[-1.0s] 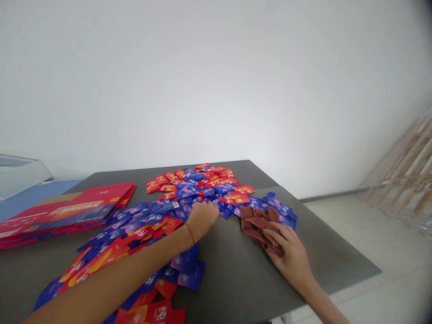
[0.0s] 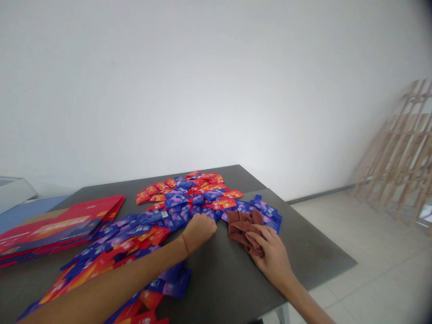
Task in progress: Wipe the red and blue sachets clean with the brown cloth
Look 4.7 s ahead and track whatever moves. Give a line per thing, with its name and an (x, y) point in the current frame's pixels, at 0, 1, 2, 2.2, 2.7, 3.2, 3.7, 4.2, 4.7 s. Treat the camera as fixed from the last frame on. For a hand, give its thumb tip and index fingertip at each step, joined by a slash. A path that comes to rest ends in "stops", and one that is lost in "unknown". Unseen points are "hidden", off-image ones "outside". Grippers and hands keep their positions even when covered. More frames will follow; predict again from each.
brown cloth: (244, 228) (244, 230) (243, 230) (243, 231) (245, 229) (203, 265) (210, 233) (196, 263) (208, 234)
blue sachet: hidden (215, 266) (218, 266) (219, 267) (220, 266) (220, 299) (221, 268) (220, 299) (220, 268)
left hand: (212, 228)/(210, 231) (219, 246)/(220, 241) outside/(223, 318) outside/(225, 317) outside/(224, 314) outside/(224, 321) outside/(226, 312) outside/(226, 321) outside/(225, 311)
right hand: (253, 246)/(246, 235) (256, 247)/(249, 235) (256, 247)/(251, 236) (257, 247)/(251, 236) (260, 242)/(256, 232) (224, 292)/(212, 279) (225, 247)/(216, 239) (225, 285)/(208, 274) (223, 252)/(213, 241)

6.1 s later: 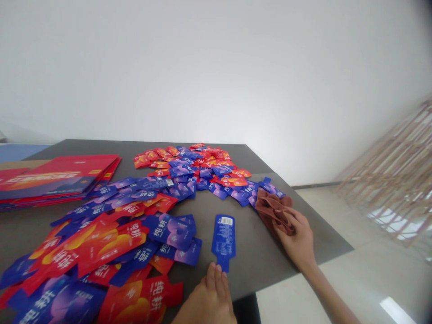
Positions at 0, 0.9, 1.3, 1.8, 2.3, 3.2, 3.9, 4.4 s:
brown cloth: (273, 210) (281, 215) (281, 215) (281, 215) (274, 212) stops
left hand: (219, 294)/(225, 277) (221, 296)/(225, 277) (220, 294)/(225, 276) (220, 294)/(225, 277) (219, 295)/(225, 277) (221, 294)/(224, 277) (227, 290)/(240, 270) (229, 288)/(241, 265)
right hand: (276, 223)/(277, 213) (243, 243)/(235, 225) (239, 244)/(234, 229) (249, 230)/(247, 230) (259, 227)/(253, 226) (263, 224)/(258, 220) stops

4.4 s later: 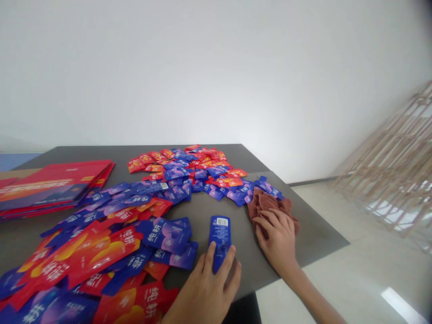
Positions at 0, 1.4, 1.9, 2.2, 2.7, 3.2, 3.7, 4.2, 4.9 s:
brown cloth: (270, 208) (270, 208) (270, 208) (270, 208) (270, 208) (270, 208) (266, 209) (267, 208) (218, 238)
blue sachet: (220, 238) (230, 239) (238, 244) (240, 243) (238, 239) (237, 239) (229, 233) (225, 238) (223, 270)
left hand: (227, 290)/(239, 266) (236, 283)/(228, 251) (235, 275)/(240, 258) (241, 275)/(243, 252) (231, 275)/(248, 247) (236, 290)/(239, 259) (218, 261)/(223, 255) (215, 276)/(222, 264) (233, 306)/(226, 287)
right hand: (258, 223)/(254, 220) (258, 224)/(253, 220) (258, 224)/(253, 220) (258, 224)/(253, 220) (258, 223)/(253, 220) (258, 224)/(253, 220) (261, 222)/(266, 205) (266, 220)/(263, 209) (236, 256)/(219, 248)

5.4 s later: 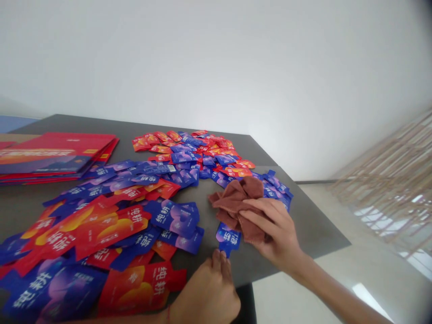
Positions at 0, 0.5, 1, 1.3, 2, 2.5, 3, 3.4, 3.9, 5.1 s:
brown cloth: (238, 205) (223, 215) (236, 194) (260, 182) (266, 193) (264, 194) (263, 194) (263, 194) (263, 194) (258, 193)
blue sachet: (228, 237) (224, 245) (229, 227) (229, 227) (229, 227) (228, 227) (228, 227) (228, 226) (228, 226) (239, 216)
left hand: (236, 292)/(231, 269) (234, 289)/(228, 269) (230, 281)/(229, 262) (228, 281)/(228, 264) (223, 279)/(225, 261) (221, 278)/(225, 263) (222, 279)/(225, 262) (222, 280)/(225, 263) (222, 281)/(224, 262) (241, 226)/(241, 203)
right hand: (248, 228)/(240, 216) (234, 233)/(224, 224) (247, 203)/(243, 193) (271, 191)/(271, 180) (272, 206)/(272, 198) (267, 207)/(267, 199) (265, 208)/(264, 199) (265, 208)/(263, 199) (265, 208)/(263, 200) (261, 208)/(260, 198)

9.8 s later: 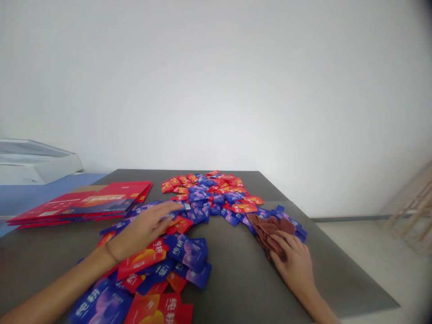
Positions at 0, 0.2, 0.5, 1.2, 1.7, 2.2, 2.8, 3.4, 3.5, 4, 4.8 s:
left hand: (168, 216)/(175, 206) (228, 283)/(242, 275) (249, 315)/(255, 304) (245, 315)/(252, 306) stops

